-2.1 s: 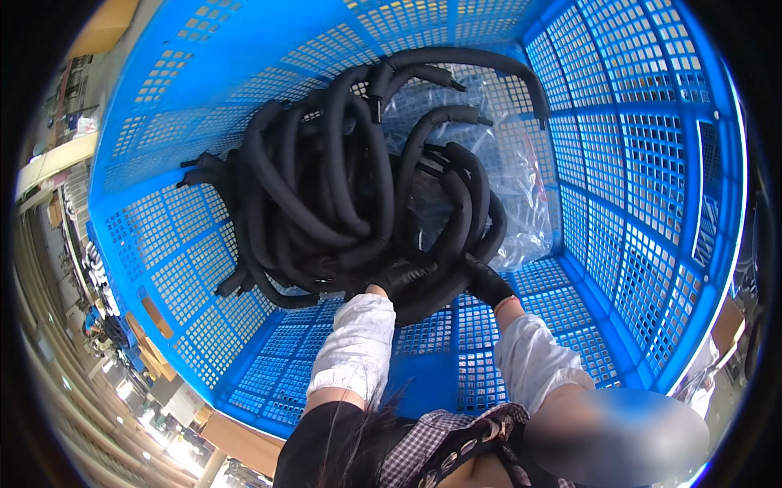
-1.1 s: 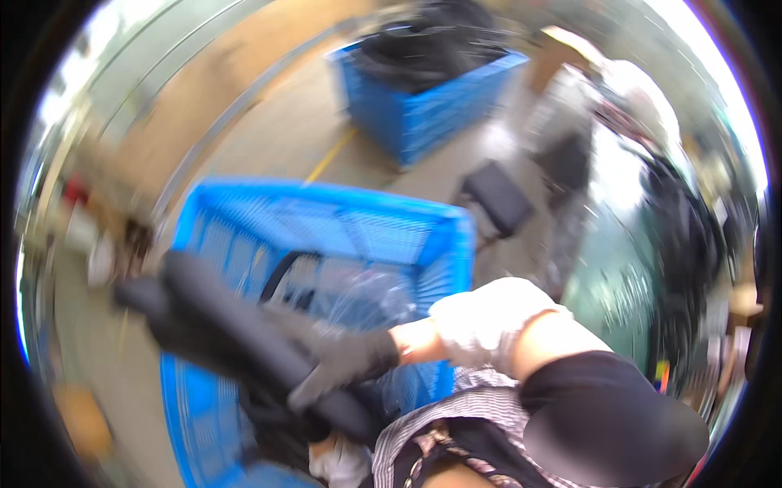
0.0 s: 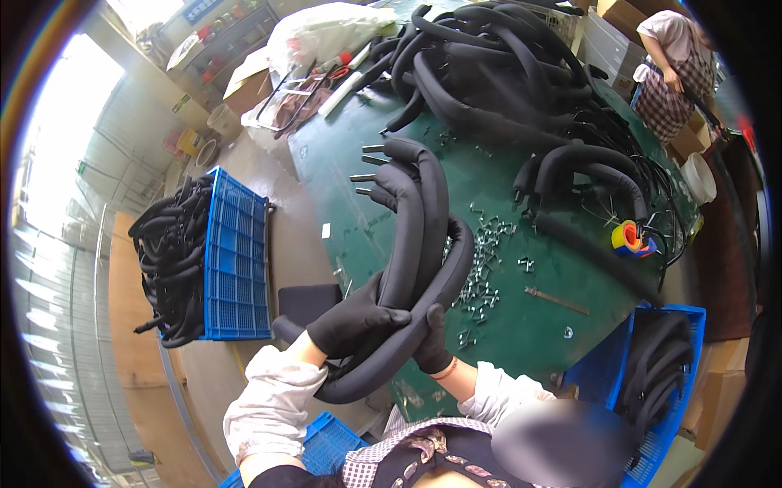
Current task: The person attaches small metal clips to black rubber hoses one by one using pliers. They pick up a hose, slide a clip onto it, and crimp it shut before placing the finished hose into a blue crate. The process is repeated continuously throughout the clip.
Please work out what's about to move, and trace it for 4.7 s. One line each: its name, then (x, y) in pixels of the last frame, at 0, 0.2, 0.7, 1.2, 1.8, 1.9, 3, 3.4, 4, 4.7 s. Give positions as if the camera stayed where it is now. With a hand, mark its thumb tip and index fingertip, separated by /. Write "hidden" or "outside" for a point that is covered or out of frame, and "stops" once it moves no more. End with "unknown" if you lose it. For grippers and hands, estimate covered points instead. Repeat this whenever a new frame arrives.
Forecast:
bundle of black padded hoses: (413, 262) (434, 228) (450, 212) (410, 240) hidden hidden hidden hidden hidden hidden
left hand: (412, 319)/(407, 274) (433, 256)/(431, 235) (434, 227)/(417, 212) (355, 351)/(342, 325) outside outside outside outside outside outside
right hand: (438, 309)/(409, 288) (447, 265)/(427, 252) (468, 230)/(462, 234) (464, 254)/(459, 242) outside outside outside/(298, 487) outside outside/(299, 481) outside

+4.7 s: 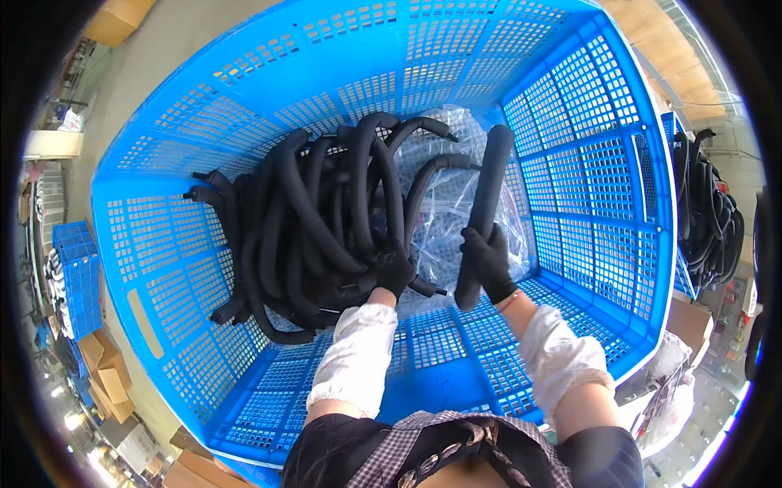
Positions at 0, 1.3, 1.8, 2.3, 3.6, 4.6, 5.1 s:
bundle of black padded hoses: (486, 207) (451, 208) (443, 215) (428, 217) (489, 227) (658, 475) outside
left hand: (413, 256)/(396, 234) (417, 259)/(394, 233) (385, 232)/(369, 215) (383, 234)/(375, 226) (464, 296)/(453, 258) outside/(635, 455) outside
right hand: (465, 230)/(471, 229) (427, 247)/(439, 232) (429, 253)/(450, 238) (427, 253)/(427, 247) (519, 245)/(459, 238) outside/(632, 477) outside

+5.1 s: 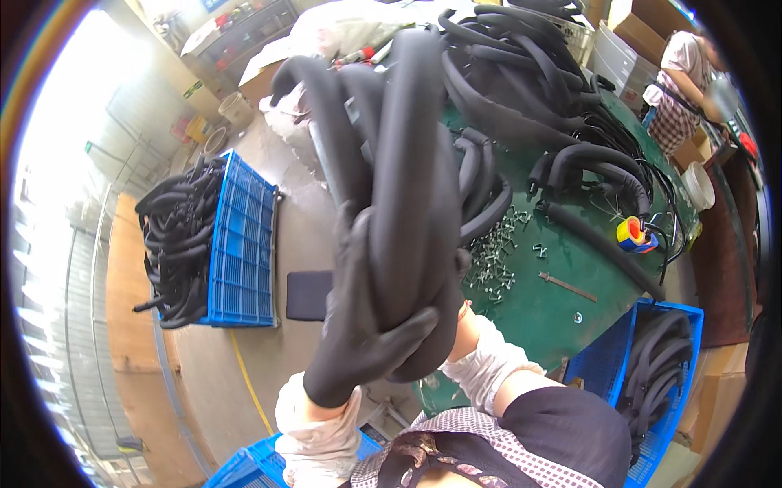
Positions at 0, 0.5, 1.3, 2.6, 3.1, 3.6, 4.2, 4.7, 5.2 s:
bundle of black padded hoses: (391, 207) (471, 204) (462, 215) (453, 204) stops
left hand: (426, 311)/(369, 216) (483, 218)/(479, 174) (484, 219)/(464, 178) (381, 360)/(365, 339) outside outside outside outside outside
right hand: (432, 266)/(369, 252) (471, 213)/(451, 200) (489, 227)/(501, 224) (447, 224)/(455, 191) outside outside outside outside outside

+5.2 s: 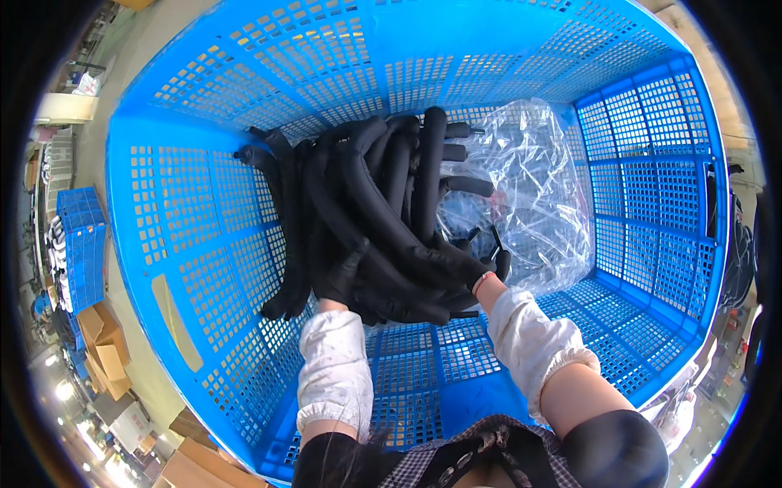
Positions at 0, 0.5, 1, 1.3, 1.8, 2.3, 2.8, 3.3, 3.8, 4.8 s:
bundle of black padded hoses: (381, 226) (403, 226) (383, 181) (738, 257) hidden (617, 487) (587, 470) (581, 470) (578, 474) (597, 460)
left hand: (364, 243)/(333, 225) (399, 275)/(370, 236) outside/(338, 352) unknown
right hand: (411, 252)/(417, 230) (449, 297)/(438, 242) outside/(602, 351) unknown

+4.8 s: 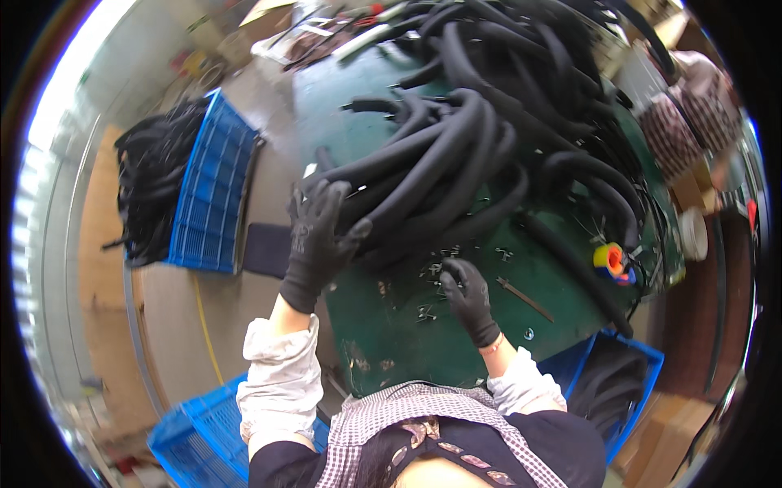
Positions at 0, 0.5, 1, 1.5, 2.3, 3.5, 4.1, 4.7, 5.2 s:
curved black padded hose: hidden hidden hidden hidden (444, 139) (387, 475) (401, 442) (384, 418) (378, 427)
flat metal tool: (525, 299) (525, 299) (525, 299) (517, 297) (520, 277) (436, 439) (394, 438) (415, 340) (404, 364)
left hand: (365, 225)/(342, 185) (308, 435)/(289, 425) (341, 451)/(332, 440) (459, 321)/(461, 300) (415, 176)/(398, 159) (347, 463)/(348, 447) (424, 445)/(402, 424) (408, 432)/(394, 425) (399, 433)/(394, 427)
right hand: (443, 278)/(446, 263) (320, 389)/(315, 387) (354, 433)/(353, 424) (523, 307)/(527, 302) (521, 294)/(523, 288) (442, 445)/(436, 442) (408, 437)/(410, 432) (427, 353)/(429, 346) (423, 375)/(427, 370)

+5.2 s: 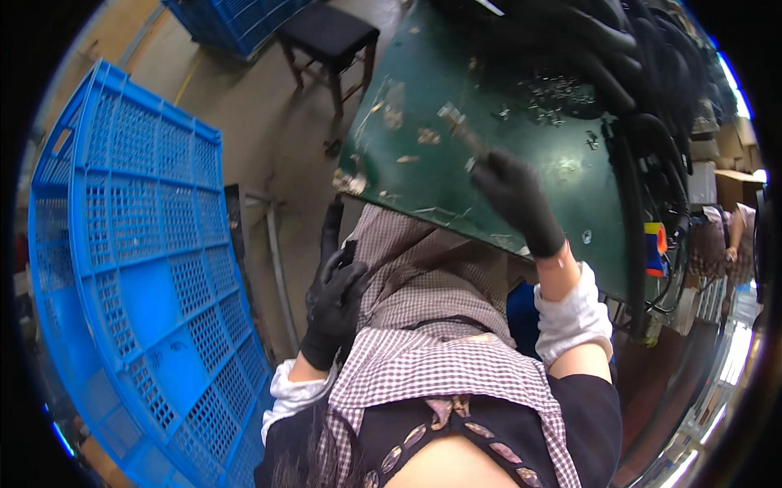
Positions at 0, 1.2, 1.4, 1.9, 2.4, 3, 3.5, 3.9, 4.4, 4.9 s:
curved black padded hose: (329, 250) (330, 269) (328, 272) (328, 280) (329, 283) (332, 282) (331, 285) (330, 284) (258, 340) (304, 342)
flat metal tool: (466, 134) (399, 229) (385, 240) (375, 261) (380, 272) (379, 293) (442, 278) (427, 292) (379, 229) (375, 251)
small metal clip: hidden (397, 266) (393, 268) (394, 282) (392, 300) (400, 305) hidden hidden hidden hidden
left hand: (357, 281)/(357, 262) (391, 304)/(364, 269) (392, 309)/(373, 275) (392, 313)/(379, 287) (396, 322)/(382, 302) (402, 325)/(388, 303) (400, 323)/(389, 295) (403, 328)/(393, 302) (185, 417)/(169, 398) (177, 332)/(154, 307)
right hand: (477, 174)/(481, 174) (400, 286)/(400, 266) (396, 293)/(399, 273) (399, 302)/(400, 284) (402, 313)/(392, 302) (404, 312)/(394, 299) (458, 278)/(457, 269) (454, 283)/(443, 279) (399, 252)/(389, 206) (393, 274)/(392, 263)

